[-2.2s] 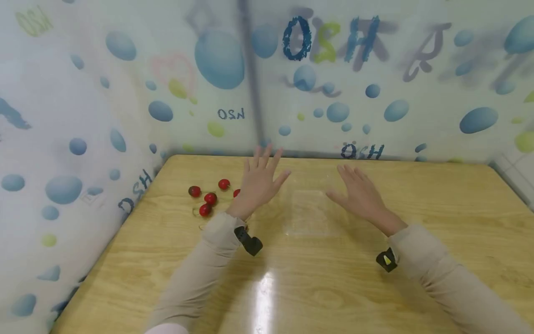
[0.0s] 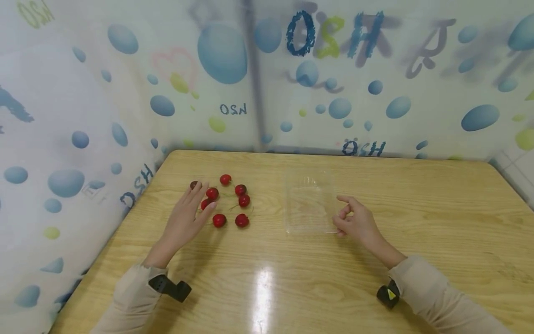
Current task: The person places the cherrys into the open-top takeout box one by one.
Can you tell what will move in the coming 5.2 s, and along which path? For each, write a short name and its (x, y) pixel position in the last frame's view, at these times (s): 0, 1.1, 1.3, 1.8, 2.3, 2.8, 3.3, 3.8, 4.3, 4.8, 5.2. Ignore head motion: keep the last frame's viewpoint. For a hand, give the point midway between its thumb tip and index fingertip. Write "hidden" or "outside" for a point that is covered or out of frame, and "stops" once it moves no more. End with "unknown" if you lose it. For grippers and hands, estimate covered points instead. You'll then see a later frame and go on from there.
left hand: (206, 194) (202, 212) (201, 216) (199, 217) (199, 218) (199, 221) (201, 222) (202, 222) (202, 223) (201, 220) (200, 219)

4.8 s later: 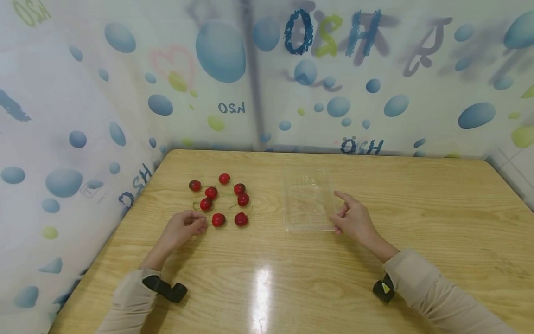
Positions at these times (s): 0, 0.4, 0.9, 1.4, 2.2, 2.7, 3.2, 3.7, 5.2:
red cherry: (219, 220) (219, 221) (219, 218) (218, 215) (230, 207) (247, 197) (267, 190) (277, 181) (313, 197)
left hand: (200, 220) (199, 218) (199, 217) (199, 216) (211, 208) (228, 199) (249, 190) (258, 181) (299, 195)

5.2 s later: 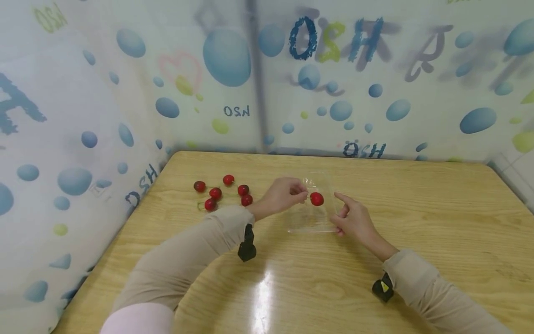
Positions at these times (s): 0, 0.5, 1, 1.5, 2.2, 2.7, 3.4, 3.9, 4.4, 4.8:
left hand: (302, 196) (307, 199) (310, 201) (307, 201) (306, 199) (306, 196) (302, 193) (301, 190) (288, 187) (278, 188)

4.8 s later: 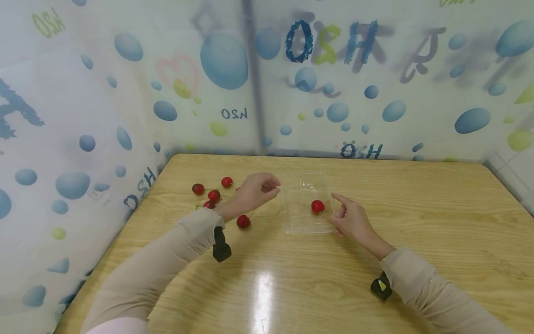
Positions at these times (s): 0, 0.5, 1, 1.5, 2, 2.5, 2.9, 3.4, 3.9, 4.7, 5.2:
dark red cherry: (244, 222) (244, 222) (244, 222) (244, 222) (244, 222) (243, 223) (244, 223) (245, 224) (246, 224) (248, 221) (256, 211)
left hand: (275, 189) (261, 188) (255, 203) (253, 207) (251, 212) (252, 213) (251, 213) (251, 212) (251, 212) (250, 208) (250, 202)

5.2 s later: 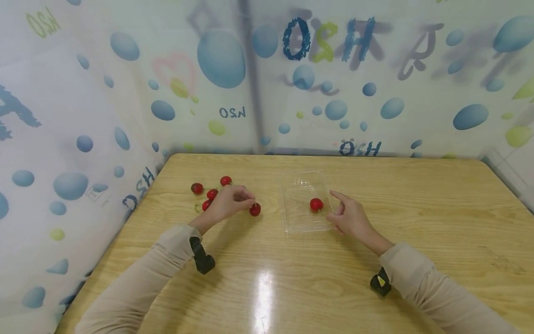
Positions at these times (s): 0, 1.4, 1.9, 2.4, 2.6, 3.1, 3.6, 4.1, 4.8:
dark red cherry: (255, 210) (281, 185) (293, 183) (302, 187) (302, 187) (303, 190) (305, 192) stops
left hand: (249, 201) (279, 177) (293, 175) (301, 178) (301, 179) (302, 182) (304, 185) stops

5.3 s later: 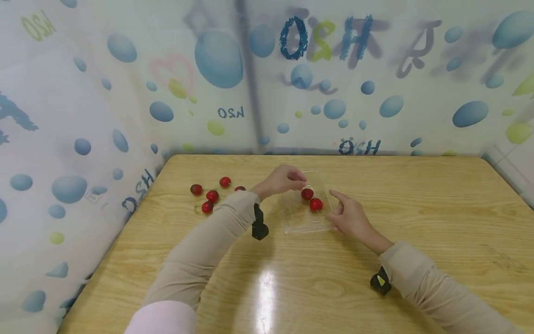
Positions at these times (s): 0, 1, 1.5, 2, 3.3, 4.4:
left hand: (301, 183) (289, 179) (283, 185) (272, 189) (232, 191) (229, 208)

